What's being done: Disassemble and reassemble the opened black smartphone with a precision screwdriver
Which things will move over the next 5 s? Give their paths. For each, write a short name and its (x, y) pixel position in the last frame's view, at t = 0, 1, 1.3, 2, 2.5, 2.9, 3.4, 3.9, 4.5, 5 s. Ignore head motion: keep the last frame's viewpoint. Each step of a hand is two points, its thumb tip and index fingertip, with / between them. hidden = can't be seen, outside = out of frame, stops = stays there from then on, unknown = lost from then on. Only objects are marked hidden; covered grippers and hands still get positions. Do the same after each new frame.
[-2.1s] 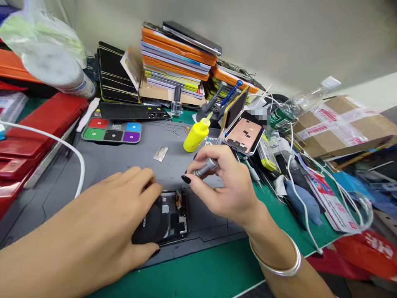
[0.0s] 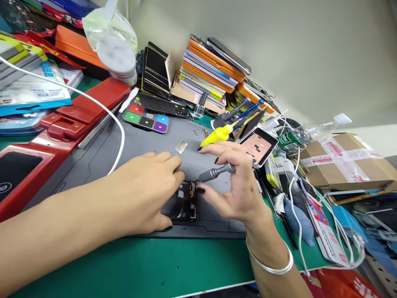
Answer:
gray precision screwdriver: (212, 174) (217, 174) (217, 175) (217, 176) (225, 171) (240, 173) (229, 176) (228, 178) (222, 181) (221, 181)
left hand: (166, 213)/(169, 191) (165, 214)/(168, 189) (165, 216)/(170, 189) (162, 214)/(165, 191) (173, 209)/(174, 180) (187, 178)/(185, 185) (187, 180)/(186, 182) (192, 176)/(190, 181) (184, 168)/(186, 173) (185, 191)/(185, 185)
right hand: (210, 181)/(216, 168) (206, 173)/(220, 170) (208, 177)/(222, 171) (215, 181)/(224, 170) (212, 172)/(229, 167) (228, 173)/(245, 167) (218, 177)/(230, 173) (215, 177)/(229, 175) (209, 176)/(220, 179) (209, 170)/(220, 179)

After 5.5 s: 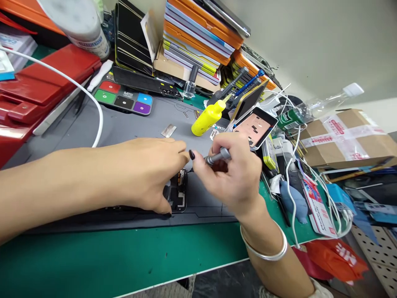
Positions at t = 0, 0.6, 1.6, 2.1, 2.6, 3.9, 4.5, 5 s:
gray precision screwdriver: (208, 161) (210, 163) (232, 159) (243, 155) (218, 164) (212, 163) (212, 163) (200, 172)
left hand: (166, 205)/(175, 174) (166, 205)/(174, 174) (181, 170)/(181, 174) (178, 169)/(182, 175) (167, 149)/(172, 159) (168, 143)/(171, 152) (167, 147)/(170, 151) (165, 171)/(166, 171)
right hand: (197, 154)/(211, 157) (209, 172)/(214, 161) (220, 163)/(243, 154) (231, 159)/(255, 150) (208, 168)/(220, 161) (200, 160)/(215, 157) (195, 152)/(212, 157) (182, 158)/(198, 171)

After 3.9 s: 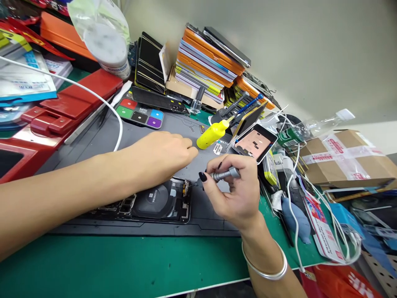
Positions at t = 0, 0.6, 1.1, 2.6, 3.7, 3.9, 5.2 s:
gray precision screwdriver: (216, 177) (216, 177) (206, 185) (222, 182) (217, 189) (218, 192) (216, 195)
left hand: (175, 155)/(177, 163) (174, 158)/(176, 163) (171, 181)/(172, 181) (179, 185)/(181, 192) (182, 163)/(179, 169) (186, 182)/(180, 182) (174, 164)/(173, 171)
right hand: (205, 173)/(219, 172) (201, 166)/(217, 172) (189, 171)/(204, 184) (209, 180)/(224, 177) (205, 196)/(219, 190) (214, 194)/(215, 193) (212, 202)/(214, 198)

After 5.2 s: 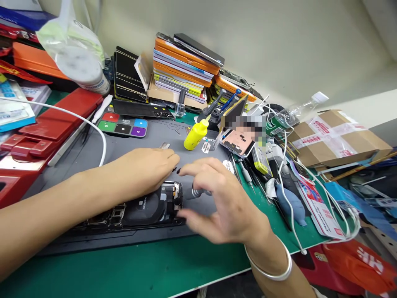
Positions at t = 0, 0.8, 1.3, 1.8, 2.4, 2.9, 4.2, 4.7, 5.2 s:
gray precision screwdriver: (196, 192) (200, 187) (212, 164) (206, 178) (201, 179) (201, 179) (209, 185) (221, 173) (223, 171)
left hand: (161, 168)/(162, 175) (164, 189)/(162, 184) (169, 174)/(165, 183) (163, 172)/(165, 177) (163, 165)/(163, 171) (166, 165)/(163, 171) (168, 173)/(167, 176) (174, 195)/(174, 204) (170, 193)/(173, 202)
right hand: (196, 199)/(192, 194) (190, 197)/(197, 186) (206, 161)/(219, 156) (196, 181)/(208, 173) (193, 180)/(204, 174) (191, 179)/(203, 175) (196, 182)/(208, 180) (212, 167)/(225, 167) (214, 165)/(227, 167)

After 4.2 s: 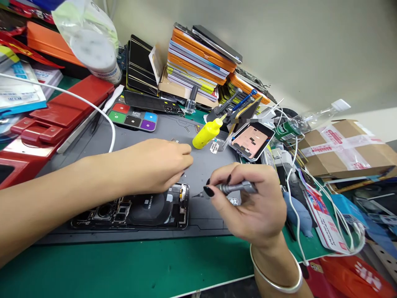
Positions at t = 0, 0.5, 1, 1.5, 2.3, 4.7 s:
gray precision screwdriver: (225, 190) (238, 177) (239, 176) (237, 180) (217, 183) (214, 187)
left hand: (177, 171)/(175, 174) (181, 195)/(180, 203) (176, 192)/(180, 201) (184, 194)/(181, 205) (176, 185)/(179, 190) unknown
right hand: (209, 185)/(225, 185) (227, 171)/(244, 172) (229, 168)/(246, 172) (223, 172)/(240, 176) (205, 181)/(220, 180) (201, 184)/(218, 188)

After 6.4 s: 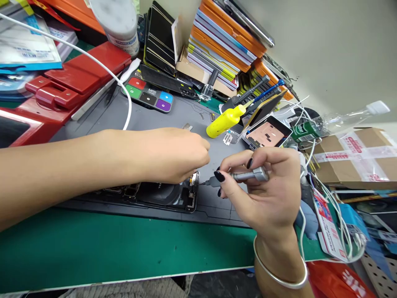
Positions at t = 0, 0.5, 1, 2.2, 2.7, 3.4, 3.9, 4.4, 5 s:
gray precision screwdriver: (234, 178) (231, 180) (230, 180) (249, 161) (244, 160) (242, 160) (242, 159) (245, 159) (239, 178)
left hand: (190, 165)/(184, 170) (189, 165)/(184, 169) (189, 165)/(184, 169) (193, 180)/(191, 190) (193, 183)/(186, 190) (190, 190)/(185, 200) (178, 158)/(183, 171) (188, 147)/(184, 155) (163, 198)/(177, 182)
right hand: (220, 174)/(253, 172) (222, 186)/(239, 174) (215, 183)/(235, 179) (239, 155)/(260, 153) (243, 149)/(254, 146) (241, 148)/(252, 147) (242, 149)/(252, 148) (245, 146)/(255, 144) (216, 174)/(239, 175)

